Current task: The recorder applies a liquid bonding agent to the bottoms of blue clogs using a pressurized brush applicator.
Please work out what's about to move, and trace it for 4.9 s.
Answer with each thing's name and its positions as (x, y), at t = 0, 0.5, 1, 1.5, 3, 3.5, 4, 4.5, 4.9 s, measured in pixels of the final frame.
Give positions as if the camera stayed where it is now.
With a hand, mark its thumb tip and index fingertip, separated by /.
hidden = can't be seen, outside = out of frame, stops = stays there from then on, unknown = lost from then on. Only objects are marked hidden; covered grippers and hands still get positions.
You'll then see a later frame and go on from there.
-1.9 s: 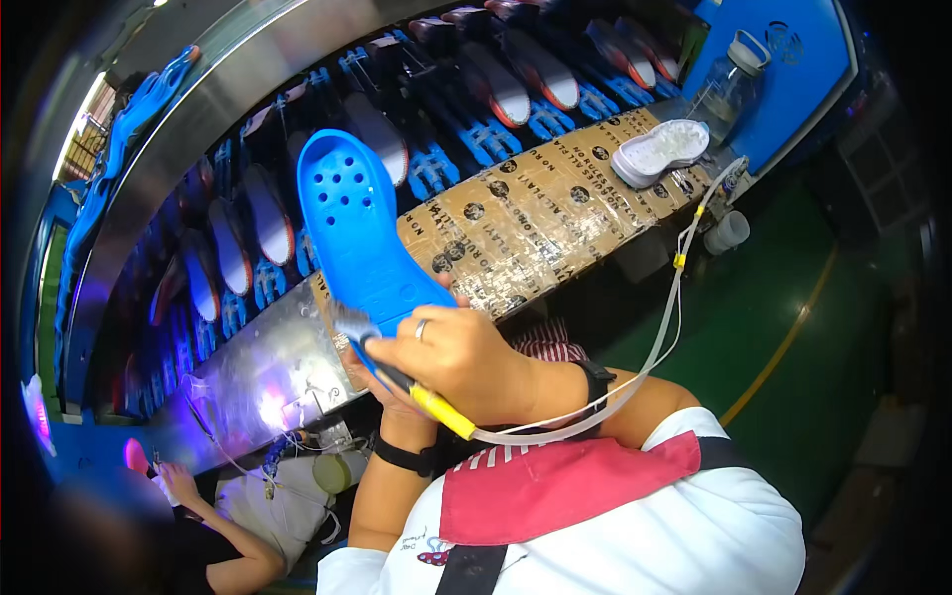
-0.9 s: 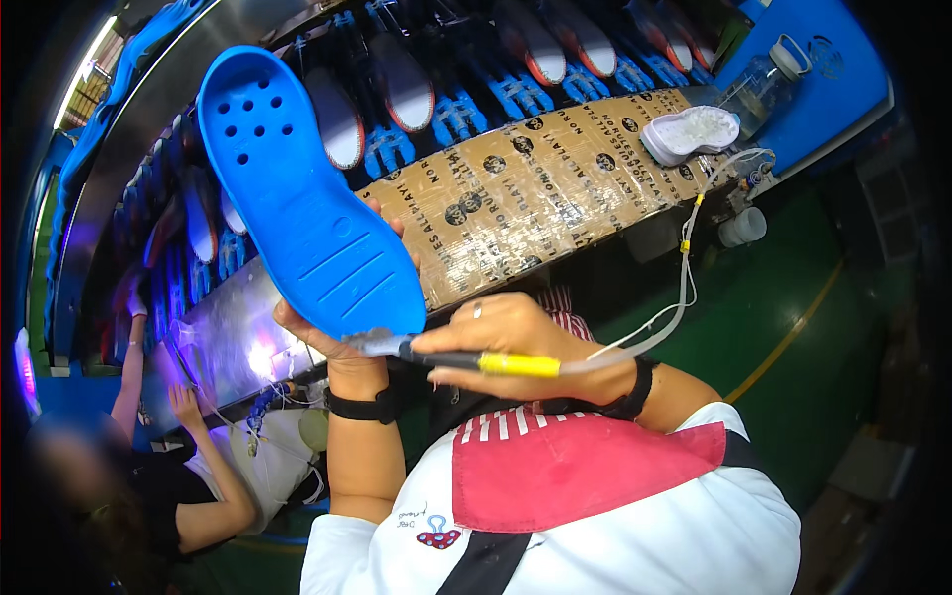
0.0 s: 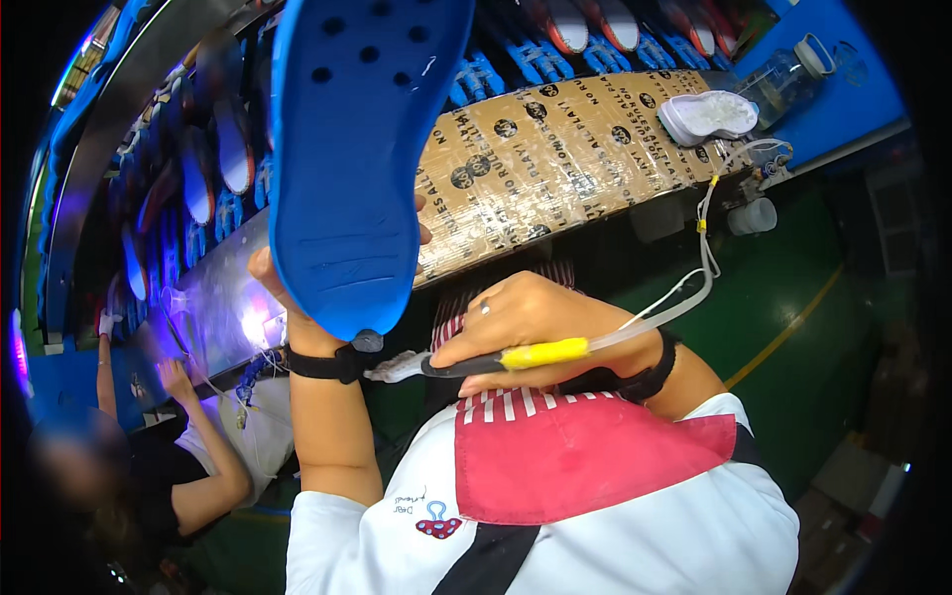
glue brush with yellow-taped handle: (479, 363) (465, 347) (476, 359) (492, 354) (497, 308) (557, 282) (596, 252) (604, 269) (566, 306)
blue sole with orange trim: (354, 156) (467, 213) (462, 256) (435, 270) (386, 271) (372, 278) (384, 280) (402, 276) (420, 294)
left hand: (248, 246)/(367, 171) (345, 203)/(417, 191) (375, 219)/(421, 216) (355, 232)/(396, 230) (299, 262)/(361, 260) (285, 290)/(339, 268) (280, 314)/(324, 273) (295, 302)/(349, 273) (316, 291)/(375, 282)
right hand: (467, 398)/(440, 367) (451, 371)/(432, 339) (474, 377)/(464, 360) (486, 371)/(471, 351) (486, 320)/(468, 295) (534, 295)/(533, 262) (571, 264)/(570, 234) (577, 281)/(578, 253) (551, 328)/(539, 303)

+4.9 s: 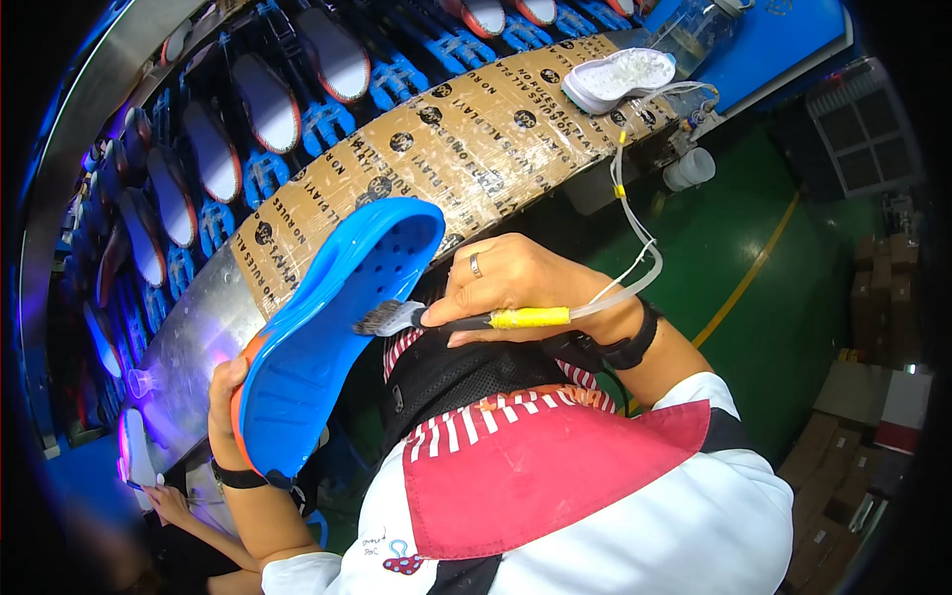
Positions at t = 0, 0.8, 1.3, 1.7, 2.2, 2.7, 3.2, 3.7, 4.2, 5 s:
glue brush with yellow-taped handle: (464, 320) (486, 290) (480, 315) (486, 306) (498, 312) (493, 327) (489, 325) (523, 204) (607, 198) (681, 220)
blue sole with orange trim: (327, 335) (321, 332) (345, 343) (348, 351) (346, 351) (343, 328) (347, 326) (377, 290) (304, 109) hidden
left hand: (233, 357)/(286, 332) (225, 357)/(276, 327) (258, 355)/(319, 332) (260, 363)/(312, 343) (251, 360)/(303, 338) (263, 338)/(319, 318) (266, 338)/(316, 313) (300, 322)/(351, 284) (216, 145)/(322, 75) unknown
right hand: (455, 345)/(434, 324) (466, 315)/(450, 288) (471, 343)/(445, 324) (478, 338)/(451, 313) (492, 340)/(463, 319) (485, 348)/(459, 339) (479, 346)/(465, 326) (500, 217)/(492, 191) (584, 214)/(588, 178) (667, 221)/(663, 198)

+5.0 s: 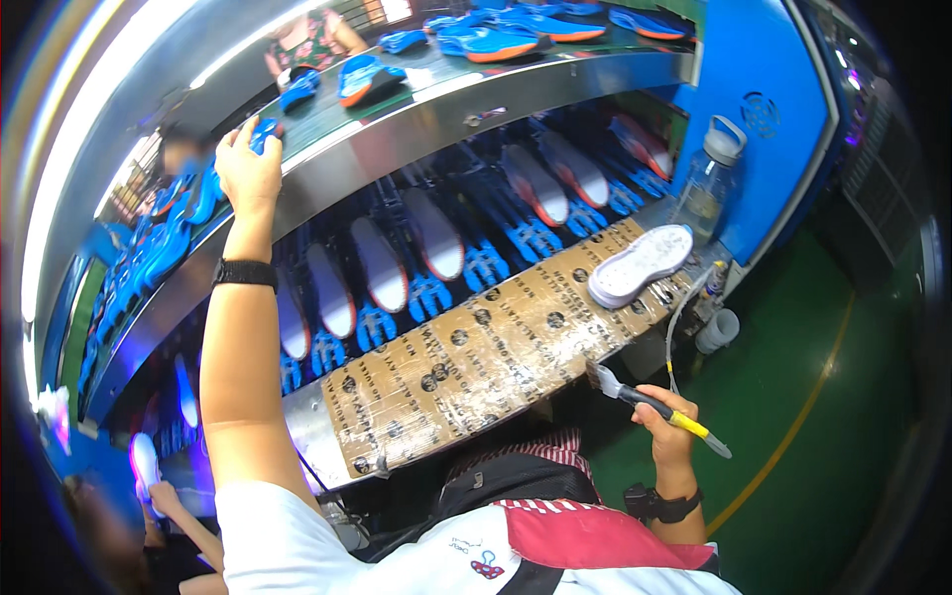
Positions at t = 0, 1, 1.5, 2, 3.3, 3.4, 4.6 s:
glue brush with yellow-taped handle: (652, 405) (601, 388) (560, 368) (574, 367) (631, 356) (634, 358) (490, 399)
blue sole with orange trim: hidden (223, 176) (223, 176) (232, 170) (240, 195) (251, 198) (436, 397)
left hand: (273, 133)/(255, 116) (166, 243)/(161, 234) (139, 269)/(134, 260) (208, 189)/(211, 150) (167, 249)/(167, 234) (171, 259)/(177, 236) (391, 416)/(461, 398)
right hand: (636, 407)/(638, 388) (586, 393)/(591, 375) (546, 376)/(551, 360) (557, 372)/(560, 355) (629, 356)/(623, 339) (631, 357)/(625, 340) (465, 407)/(458, 389)

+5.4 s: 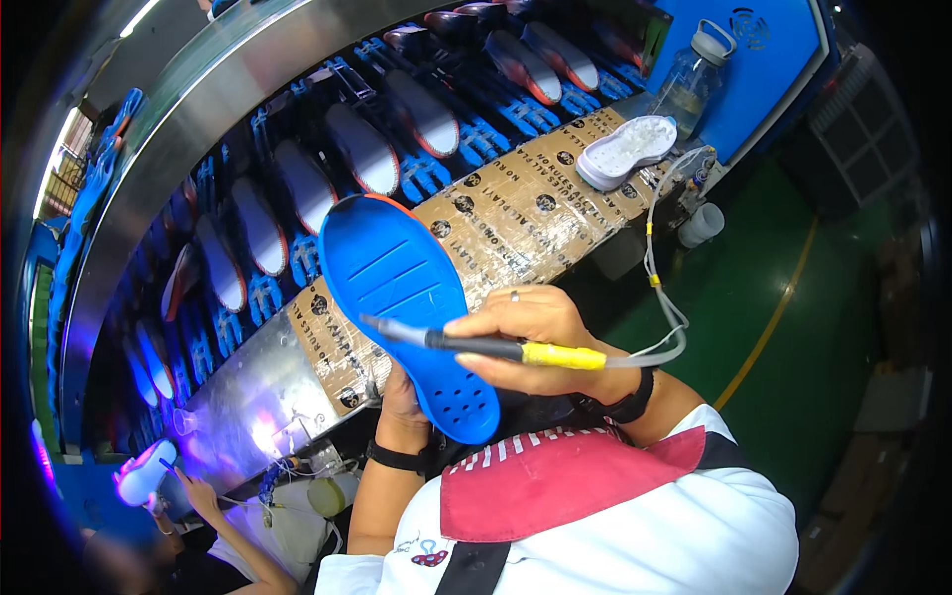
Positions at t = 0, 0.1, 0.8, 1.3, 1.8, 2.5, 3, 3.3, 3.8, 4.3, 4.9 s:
glue brush with yellow-taped handle: (483, 347) (476, 354) (457, 415) (463, 423) (459, 427) (457, 417) (486, 397) (484, 367) (476, 341) (425, 346) (398, 366)
blue sole with orange trim: (409, 315) (403, 313) (311, 309) (266, 310) (400, 275) (443, 333) (425, 348) (336, 281) (368, 348) (366, 306) (346, 282)
left hand: (395, 352)/(436, 322) (390, 350)/(430, 318) (319, 355)/(378, 296) (280, 353)/(330, 294) (341, 314)/(377, 291) (409, 321)/(427, 333) (390, 337)/(409, 348) (319, 319)/(352, 305) (312, 384)/(355, 344) (311, 376)/(359, 316) (312, 383)/(358, 301)
right hand: (463, 365)/(452, 336) (457, 371)/(445, 345) (440, 432)/(422, 403) (450, 452)/(426, 418) (458, 448)/(434, 429) (458, 434)/(434, 418) (481, 415)/(449, 400) (478, 389)/(457, 368) (469, 360)/(453, 334) (397, 356)/(390, 328) (374, 370)/(365, 342)

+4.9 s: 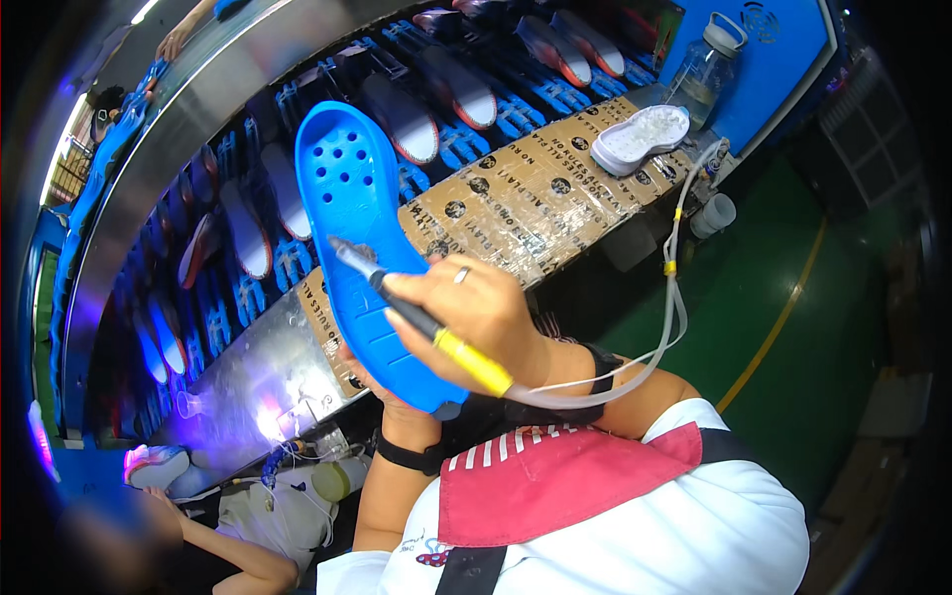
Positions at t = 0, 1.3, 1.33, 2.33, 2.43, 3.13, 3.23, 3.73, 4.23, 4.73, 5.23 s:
glue brush with yellow-taped handle: (421, 320) (446, 391) (447, 384) (461, 412) (451, 408) (459, 419) (460, 420) (478, 404) (486, 325) (515, 289) (593, 265)
blue sole with orange trim: (369, 260) (282, 274) (282, 271) (333, 269) (368, 271) (429, 339) (430, 344) (408, 350) (424, 336) (401, 302) (457, 15)
left hand: (330, 347)/(381, 271) (258, 366)/(299, 261) (256, 366)/(296, 262) (257, 342)/(333, 268) (269, 317)/(342, 268) (350, 315)/(386, 308) (348, 317)/(383, 308) (341, 320)/(380, 312) (354, 344)/(397, 321) (354, 337)/(408, 308) (279, 141)/(398, 85)
right hand: (396, 325)/(389, 292) (433, 426)/(405, 390) (433, 417)/(406, 381) (456, 438)/(426, 416) (444, 428)/(419, 408) (453, 439)/(438, 427) (458, 431)/(444, 419) (480, 420)/(461, 404) (472, 344)/(461, 322) (503, 304)/(493, 279) (580, 273)/(573, 251)

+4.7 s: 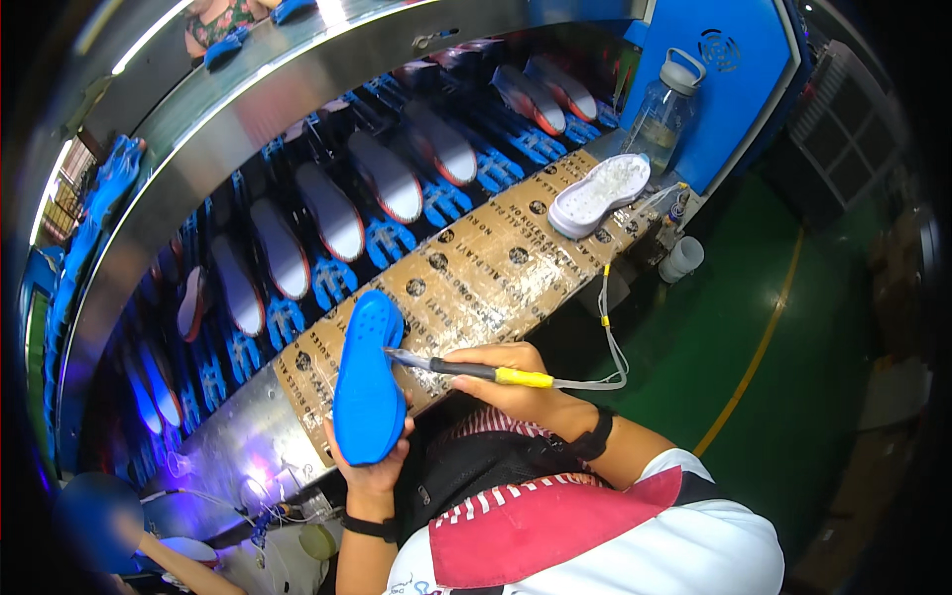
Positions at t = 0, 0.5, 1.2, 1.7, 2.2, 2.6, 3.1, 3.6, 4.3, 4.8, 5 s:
glue brush with yellow-taped handle: (469, 369) (546, 338) (620, 329) (644, 331) (619, 332) (612, 338) (600, 342) (460, 388) (460, 476) (432, 498) (437, 471)
blue sole with orange trim: (369, 379) (359, 149) outside outside outside outside outside hidden hidden hidden hidden
blue sole with orange trim: hidden hidden (122, 155) (122, 155) (122, 149) (149, 166) (177, 232) (394, 369) (350, 377) (287, 373) (268, 382)
left hand: (329, 410)/(378, 383) (240, 251)/(343, 187) (347, 12)/(252, 10) (363, 2)/(303, 1) (117, 180)/(100, 188) (92, 252)/(126, 219) (176, 280)/(216, 211) (393, 422)/(435, 376) (366, 438)/(399, 397) (308, 397)/(365, 353) (279, 403)/(319, 350)
right hand: (457, 384)/(447, 360) (533, 348)/(526, 326) (607, 336)/(605, 317) (636, 334)/(633, 317) (610, 340)/(603, 320) (603, 344)/(597, 323) (593, 350)/(582, 326) (434, 388)/(432, 366) (428, 475)/(415, 462) (421, 514)/(392, 487) (426, 504)/(402, 467)

